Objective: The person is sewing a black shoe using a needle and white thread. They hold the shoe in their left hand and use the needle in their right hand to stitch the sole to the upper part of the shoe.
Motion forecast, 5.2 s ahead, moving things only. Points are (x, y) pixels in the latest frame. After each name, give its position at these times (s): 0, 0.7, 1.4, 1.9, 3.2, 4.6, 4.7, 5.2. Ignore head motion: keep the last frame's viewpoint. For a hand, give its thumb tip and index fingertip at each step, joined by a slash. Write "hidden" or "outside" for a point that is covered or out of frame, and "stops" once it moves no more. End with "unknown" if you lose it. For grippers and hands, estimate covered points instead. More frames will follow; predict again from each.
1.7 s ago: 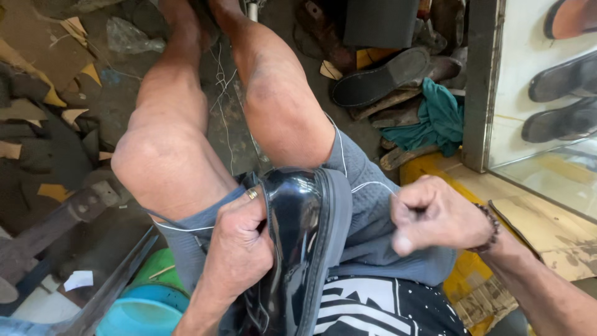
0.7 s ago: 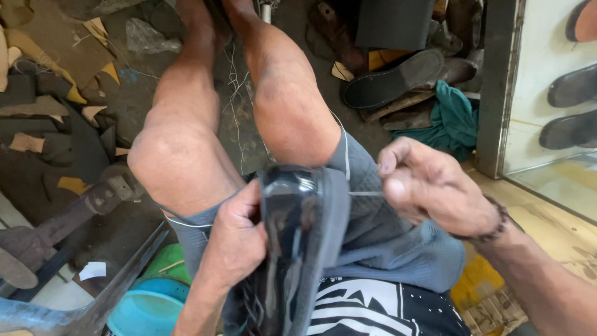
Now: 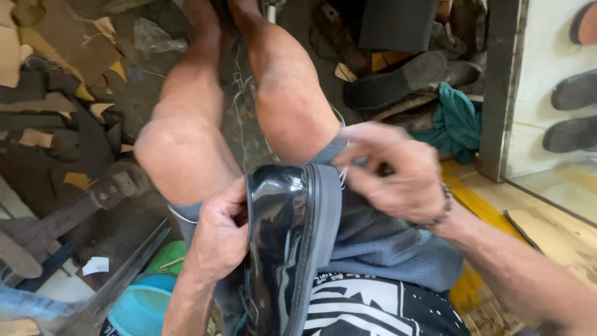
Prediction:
glossy black shoe: (289, 250) (267, 248) (255, 239) (247, 235) (281, 321) (266, 250) stops
wooden-handled needle awl: hidden (447, 189) hidden hidden hidden (372, 213) (373, 212) (370, 208)
white thread: (343, 175) (198, 198) (164, 212) (166, 212) (342, 175) (335, 158) stops
left hand: (278, 211)/(281, 190) (179, 217)/(187, 226) (48, 216)/(56, 238) (101, 205)/(107, 222) (292, 319)/(276, 322) (266, 200)/(273, 167) stops
right hand: (348, 159)/(344, 132) (433, 193)/(445, 184) (276, 196)/(322, 173) (269, 196)/(319, 178) (332, 251)/(367, 257) (377, 232)/(366, 207) (377, 229)/(365, 204) (375, 224)/(363, 201)

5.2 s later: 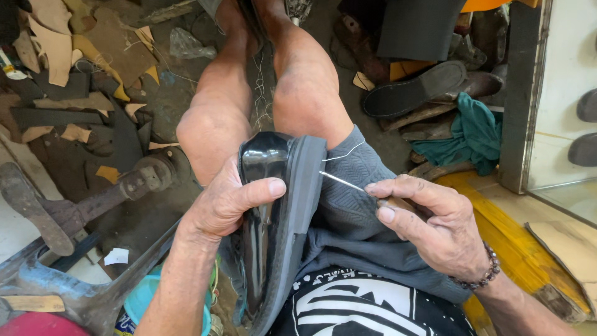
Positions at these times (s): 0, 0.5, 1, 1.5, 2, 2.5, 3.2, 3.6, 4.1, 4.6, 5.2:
glossy black shoe: (278, 227) (287, 231) (272, 213) (264, 206) (259, 200) (277, 197) (273, 169) (301, 164) (323, 178) (310, 161) (255, 177)
wooden-handled needle awl: (378, 197) (394, 184) (362, 171) (345, 166) (343, 159) (356, 169) outside outside hidden hidden outside
left hand: (281, 184)/(289, 158) (298, 194)/(318, 171) (278, 179)/(308, 167) (270, 173)/(309, 154) (268, 164)/(305, 154) (285, 173)/(311, 161) (277, 175)/(308, 158) (273, 143)/(294, 138) outside/(236, 4) outside (259, 144)/(292, 127)
right hand: (382, 212)/(371, 191) (402, 205)/(384, 176) (395, 193)/(362, 161) (382, 187)/(350, 155) (371, 178)/(344, 152) (330, 187)/(373, 182) (388, 156)/(397, 135) outside outside outside outside

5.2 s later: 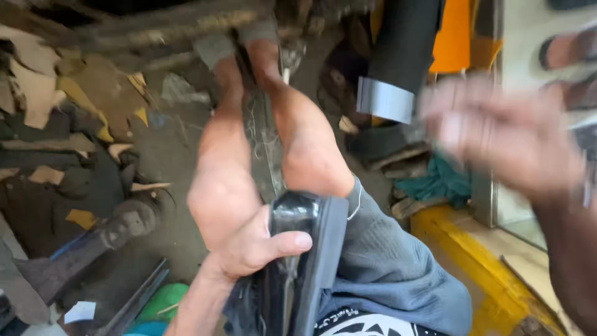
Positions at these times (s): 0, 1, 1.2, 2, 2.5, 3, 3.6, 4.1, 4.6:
glossy black shoe: (300, 266) (309, 287) (308, 288) (298, 283) (302, 276) (306, 269) (321, 301) (325, 313) (332, 324)
wooden-handled needle awl: (410, 106) (391, 264) (392, 258) (353, 241) (350, 241) hidden hidden (385, 250) hidden
white thread: (356, 205) (356, 205) (356, 205) (356, 205) (356, 205) (356, 205) (324, 240) (292, 276) (232, 274)
left hand: (307, 238)/(326, 216) (313, 254)/(324, 230) (318, 248)/(327, 227) (307, 242)/(329, 224) (310, 240)/(328, 222) (313, 234)/(332, 219) (304, 268)/(299, 268) (240, 300)/(237, 306) (324, 274)/(342, 277)
right hand: (440, 130)/(427, 104) (400, 281)/(391, 260) (405, 277)/(385, 253) (387, 259)/(357, 238) (390, 259)/(355, 230) (377, 255)/(355, 234) (397, 269)/(381, 245) (391, 262)/(374, 250) (379, 281)/(372, 264)

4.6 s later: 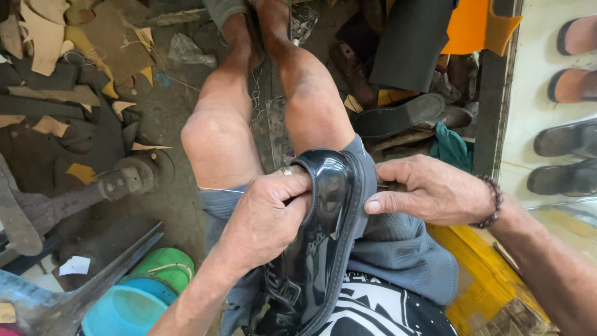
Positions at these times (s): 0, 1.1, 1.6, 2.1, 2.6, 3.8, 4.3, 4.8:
glossy black shoe: (317, 245) (334, 241) (316, 235) (313, 236) (308, 233) (309, 226) (298, 220) (291, 218)
white thread: (222, 190) (234, 191) (389, 188) (368, 186) (389, 195) (376, 169) (222, 177) (202, 184)
left hand: (313, 191)/(332, 196) (338, 204)/(347, 195) (301, 195)/(303, 204) (290, 197)/(285, 213) (271, 191)/(282, 199) (211, 139)/(224, 166) (101, 143)/(118, 178) (102, 164)/(111, 188)
right hand: (369, 207)/(364, 199) (381, 220)/(416, 206) (412, 233)/(433, 233) (376, 189)/(382, 165) (428, 192)/(411, 183) (424, 173)/(436, 154) (322, 199)/(345, 144) (313, 200)/(353, 193)

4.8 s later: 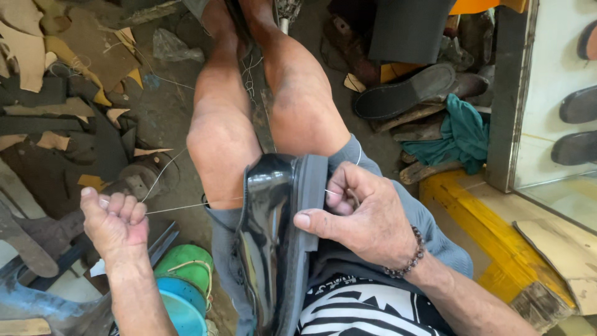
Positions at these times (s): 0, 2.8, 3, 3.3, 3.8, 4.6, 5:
glossy black shoe: (278, 243) (279, 199) (271, 229) (269, 237) stops
wooden-handled needle awl: hidden hidden hidden (379, 162) (371, 220) (371, 220) (368, 210)
white thread: (187, 206) (333, 169) stops
left hand: (91, 188)/(104, 211) (267, 212)/(285, 201) (266, 215)/(287, 192) (263, 211)/(278, 189) (267, 211)/(283, 184) (270, 216)/(295, 184) (273, 214)/(300, 180)

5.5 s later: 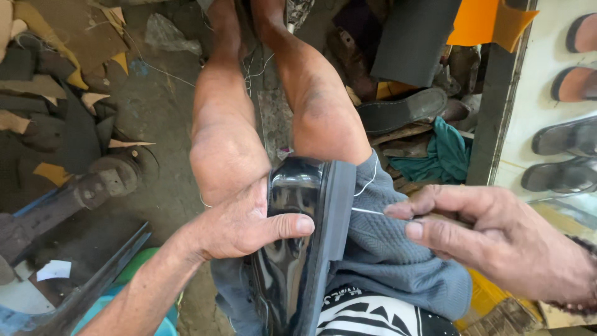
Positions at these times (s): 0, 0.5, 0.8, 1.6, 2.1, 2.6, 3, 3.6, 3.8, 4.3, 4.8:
glossy black shoe: (303, 247) (300, 246) (299, 242) (300, 238) (300, 233) (295, 233) (297, 254) (308, 271) (312, 274) (320, 285) (311, 279)
wooden-handled needle awl: (387, 215) (378, 210) (379, 210) (371, 204) (419, 220) (407, 209) (394, 204) (379, 198) (377, 199) (381, 201) hidden
white thread: (370, 180) (370, 180) (370, 180) (370, 180) (370, 180) (370, 180) (324, 196) (258, 219) (274, 222) (215, 220) (210, 223)
left hand: (313, 219)/(331, 182) (311, 216)/(321, 172) (309, 214)/(323, 173) (310, 208)/(326, 175) (310, 206)/(327, 176) (306, 209)/(327, 182) (251, 223)/(276, 202) (227, 247)/(224, 240) (239, 246)/(236, 256) (303, 218)/(335, 219) (291, 236)/(319, 238)
right hand: (412, 230)/(387, 216) (406, 224)/(379, 213) (398, 221)/(376, 213) (401, 220)/(377, 206) (401, 213)/(380, 215) (388, 218)/(367, 209) (384, 230)/(359, 202) (383, 210)/(365, 192) (384, 210)/(365, 195) (358, 228)/(376, 222) (353, 220)/(370, 213)

